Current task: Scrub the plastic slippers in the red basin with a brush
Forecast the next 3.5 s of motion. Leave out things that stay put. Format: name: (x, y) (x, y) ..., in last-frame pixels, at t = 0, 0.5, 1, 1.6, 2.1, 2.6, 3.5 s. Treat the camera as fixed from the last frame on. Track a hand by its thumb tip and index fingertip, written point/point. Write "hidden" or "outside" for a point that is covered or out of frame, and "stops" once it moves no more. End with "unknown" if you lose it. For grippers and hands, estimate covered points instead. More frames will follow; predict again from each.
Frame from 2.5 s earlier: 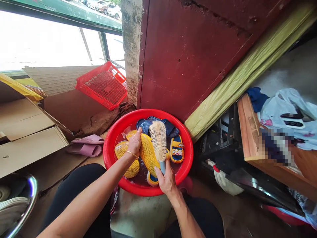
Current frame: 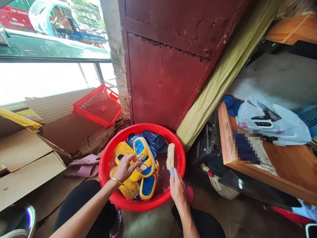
scrub brush with blue handle: (171, 159) (167, 160) (151, 165) (150, 164) (145, 158) (157, 155) (150, 163)
yellow and blue child's slipper: (144, 156) (140, 164) (134, 169) (140, 161) (135, 162) (140, 161) (133, 166)
left hand: (142, 164)/(139, 161) (144, 167)/(138, 169) (146, 158)/(145, 160) (142, 163)/(140, 162) (130, 156)/(133, 157) (132, 158)/(133, 160) (142, 178)/(145, 174)
right hand: (173, 177)/(173, 168) (170, 178)/(171, 168) (150, 188)/(151, 175) (152, 187)/(150, 175) (147, 185)/(145, 171) (159, 174)/(157, 164) (160, 185)/(156, 174)

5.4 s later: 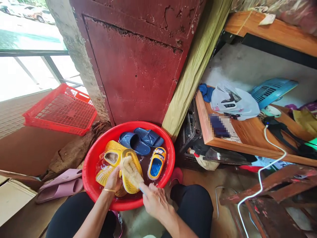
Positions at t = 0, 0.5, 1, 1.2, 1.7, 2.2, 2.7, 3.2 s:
scrub brush with blue handle: (132, 173) (138, 173) (130, 157) (141, 167) (151, 166) (134, 170) (148, 163) (122, 167)
yellow and blue child's slipper: (130, 173) (133, 177) (139, 165) (132, 164) (133, 167) (133, 162) (124, 162) (132, 164)
left hand: (126, 167)/(127, 166) (132, 166)/(131, 165) (134, 172)/(134, 168) (132, 170)/(131, 167) (131, 178)/(134, 170) (130, 173)/(129, 170) (120, 171)/(116, 164) (118, 167)/(119, 167)
right hand: (146, 198)/(140, 185) (147, 191)/(142, 189) (141, 183)/(136, 171) (153, 188)/(146, 177) (165, 183)/(158, 174) (155, 186)/(147, 178) (156, 182)/(151, 171) (137, 190)/(129, 177)

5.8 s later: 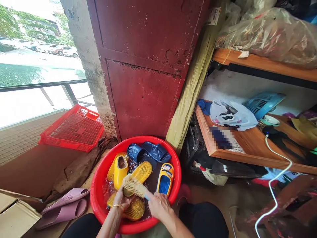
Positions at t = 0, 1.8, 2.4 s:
scrub brush with blue handle: (135, 187) (149, 172) (150, 167)
left hand: (130, 183)/(130, 180) (137, 184)/(134, 185) (134, 190)/(133, 185)
right hand: (152, 202)/(146, 193) (156, 191)/(152, 182) (157, 187)/(153, 179)

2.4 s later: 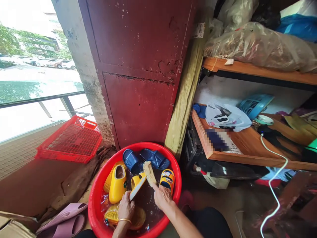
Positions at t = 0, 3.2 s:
scrub brush with blue handle: (150, 175) (139, 175)
yellow and blue child's slipper: (138, 185) (145, 176)
yellow and blue child's slipper: (167, 181) (132, 189)
left hand: (133, 201)/(132, 195) (128, 192)/(126, 189)
right hand: (157, 195)/(153, 186) (154, 189)/(149, 183)

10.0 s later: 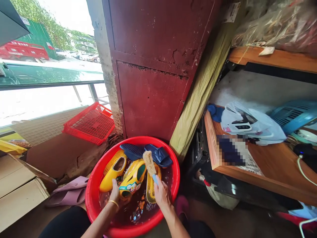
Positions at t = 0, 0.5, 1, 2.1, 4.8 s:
scrub brush with blue handle: (150, 165) (129, 170) (149, 166) (148, 159) (132, 172)
yellow clog slipper: (132, 178) (127, 179) hidden (125, 174) (142, 182)
right hand: (157, 183)/(155, 175) (147, 190)/(144, 180) (153, 184)/(151, 176) (156, 180)/(155, 171) (148, 189)/(145, 181)

